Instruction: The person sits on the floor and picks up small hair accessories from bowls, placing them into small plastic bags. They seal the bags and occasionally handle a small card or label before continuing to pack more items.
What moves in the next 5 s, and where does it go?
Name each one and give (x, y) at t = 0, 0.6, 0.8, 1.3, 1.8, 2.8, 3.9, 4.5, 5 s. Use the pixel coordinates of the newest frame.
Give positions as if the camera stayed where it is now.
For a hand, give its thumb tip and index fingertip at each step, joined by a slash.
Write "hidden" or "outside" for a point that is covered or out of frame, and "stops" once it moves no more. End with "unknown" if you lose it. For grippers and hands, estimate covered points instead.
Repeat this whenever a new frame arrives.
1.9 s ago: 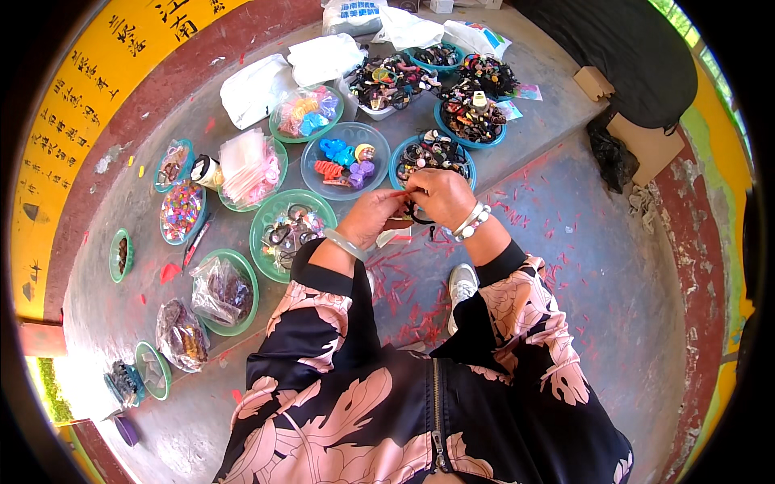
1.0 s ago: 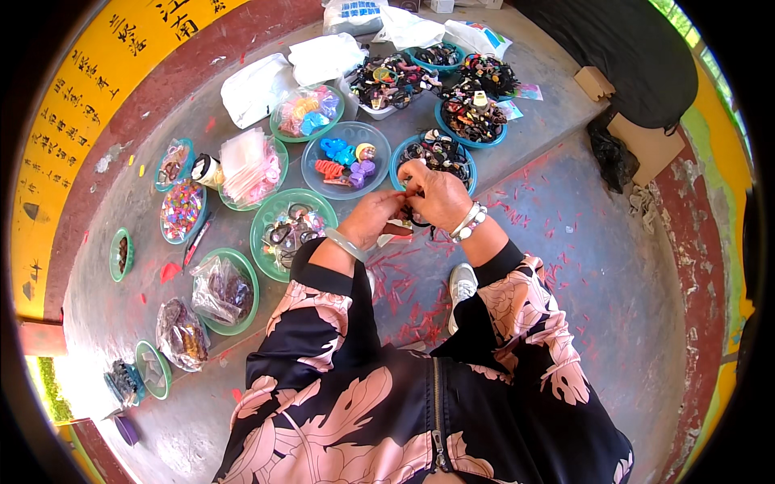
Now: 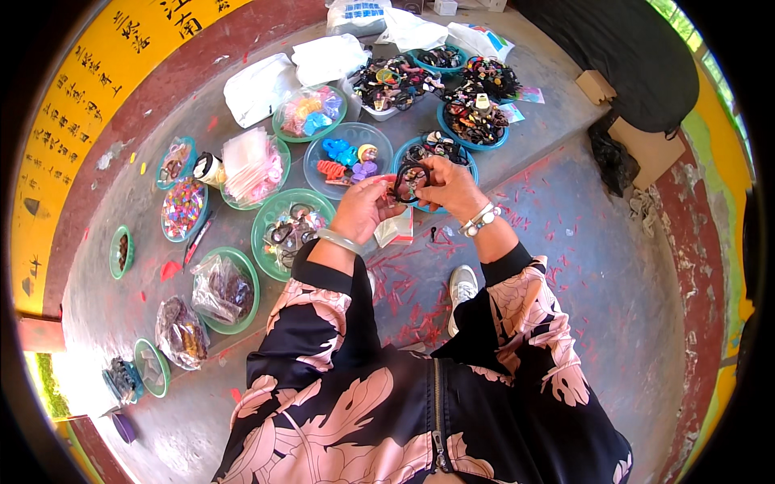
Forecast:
black hair ties with charm: (411, 183) (408, 199) (407, 206) (407, 198) (410, 200) (408, 209) (405, 213) (400, 203) (402, 202)
small clear plastic bag with red strip: (389, 195) (400, 206) (400, 209) (400, 208) (401, 209) (402, 211) (403, 211) (402, 201) (403, 201)
left hand: (384, 181)/(397, 177) (400, 190)/(412, 191) (400, 190)/(411, 193) (393, 185)/(408, 188) (398, 189)/(412, 191) (395, 186)/(413, 189) (400, 186)/(416, 190) (389, 177)/(408, 177) (391, 178)/(413, 176)
right hand: (416, 190)/(415, 174) (420, 196)/(410, 187) (418, 201)/(408, 191) (408, 201)/(406, 185) (407, 194)/(403, 187) (411, 205)/(406, 198) (416, 203)/(416, 202) (423, 184)/(418, 178) (415, 191)/(417, 183)

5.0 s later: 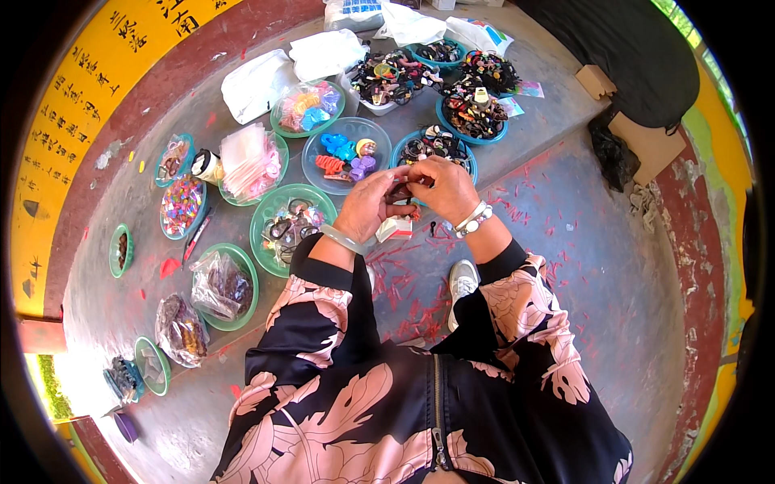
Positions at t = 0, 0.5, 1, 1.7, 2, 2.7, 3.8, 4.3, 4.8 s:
left hand: (388, 172)/(411, 170) (395, 175)/(413, 173) (398, 178)/(413, 169) (393, 176)/(406, 173) (394, 176)/(408, 174) (401, 182)/(411, 183) (387, 173)/(395, 173) (385, 171)/(396, 175) (394, 177)/(399, 176)

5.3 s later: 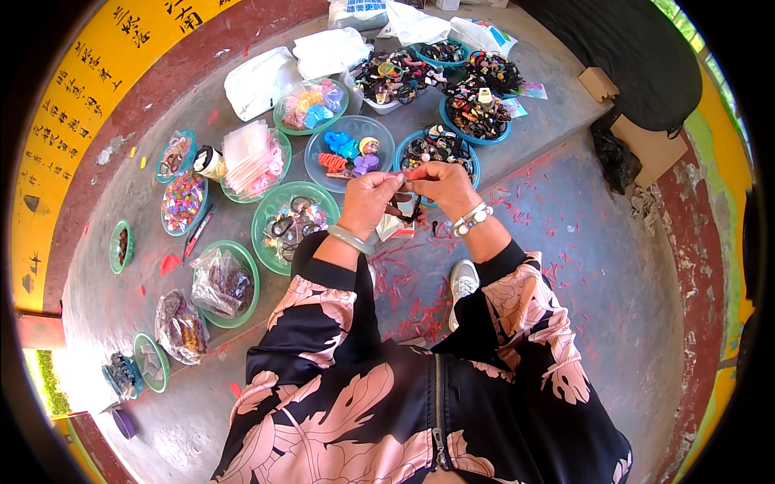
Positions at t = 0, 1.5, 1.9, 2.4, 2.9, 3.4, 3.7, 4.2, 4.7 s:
black hair ties with charm: (406, 208) (404, 197) (414, 218) (419, 255) (416, 256) (413, 256) stops
small clear plastic bag with red strip: (404, 201) (404, 193) (414, 214) (417, 247) (416, 246) (412, 248) stops
left hand: (400, 177)/(406, 180) (392, 168)/(402, 172) (400, 192)/(409, 196) (404, 239)/(407, 236) (403, 238)/(406, 234) (403, 238)/(412, 229) (399, 235)/(410, 233) (394, 235)/(404, 229) (393, 239)/(404, 231)
right hand: (410, 186)/(411, 181) (415, 179)/(414, 177) (428, 198)/(425, 196) (431, 231)/(426, 225) (430, 231)/(423, 227) (422, 230)/(417, 228) (422, 226)/(419, 213) (423, 230)/(421, 209) (427, 227)/(422, 223)

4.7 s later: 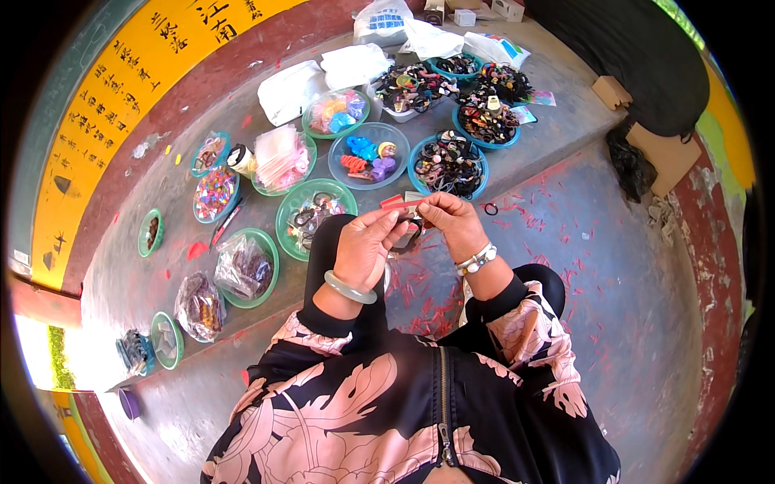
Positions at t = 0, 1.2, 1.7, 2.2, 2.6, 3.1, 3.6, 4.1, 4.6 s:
left hand: (390, 214)/(401, 209) (402, 229)/(410, 218) (402, 232)/(410, 219) (403, 235)/(414, 220) (399, 237)/(409, 222) (399, 239)/(408, 227) (398, 240)/(407, 230) (400, 239)/(410, 228) (396, 229)/(404, 224)
right hand: (423, 208)/(419, 205) (417, 224)/(415, 215) (415, 229)/(414, 221) (414, 230)/(416, 225) (413, 231)/(416, 227) (413, 233)/(415, 229) (413, 235)/(413, 232) (415, 232)/(413, 229) (418, 222)/(412, 215)

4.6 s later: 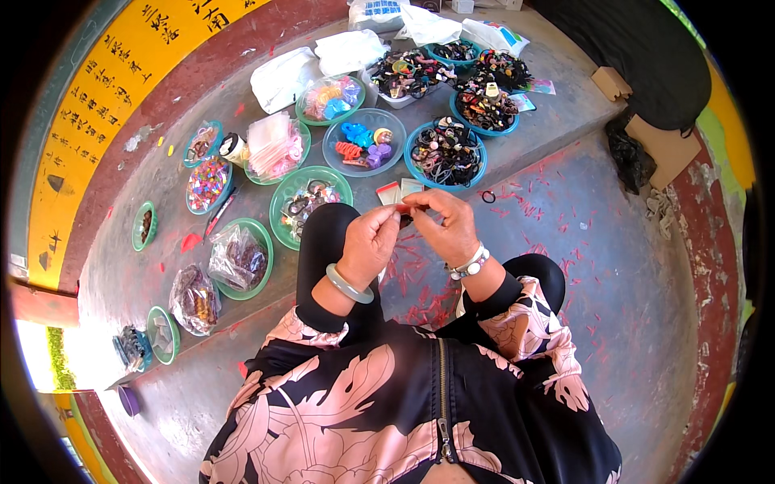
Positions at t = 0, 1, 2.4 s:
left hand: (394, 217)/(402, 212) (396, 223)/(404, 207) (382, 206)/(395, 205)
right hand: (416, 210)/(410, 203) (410, 218)/(411, 210) (463, 197)/(463, 196)

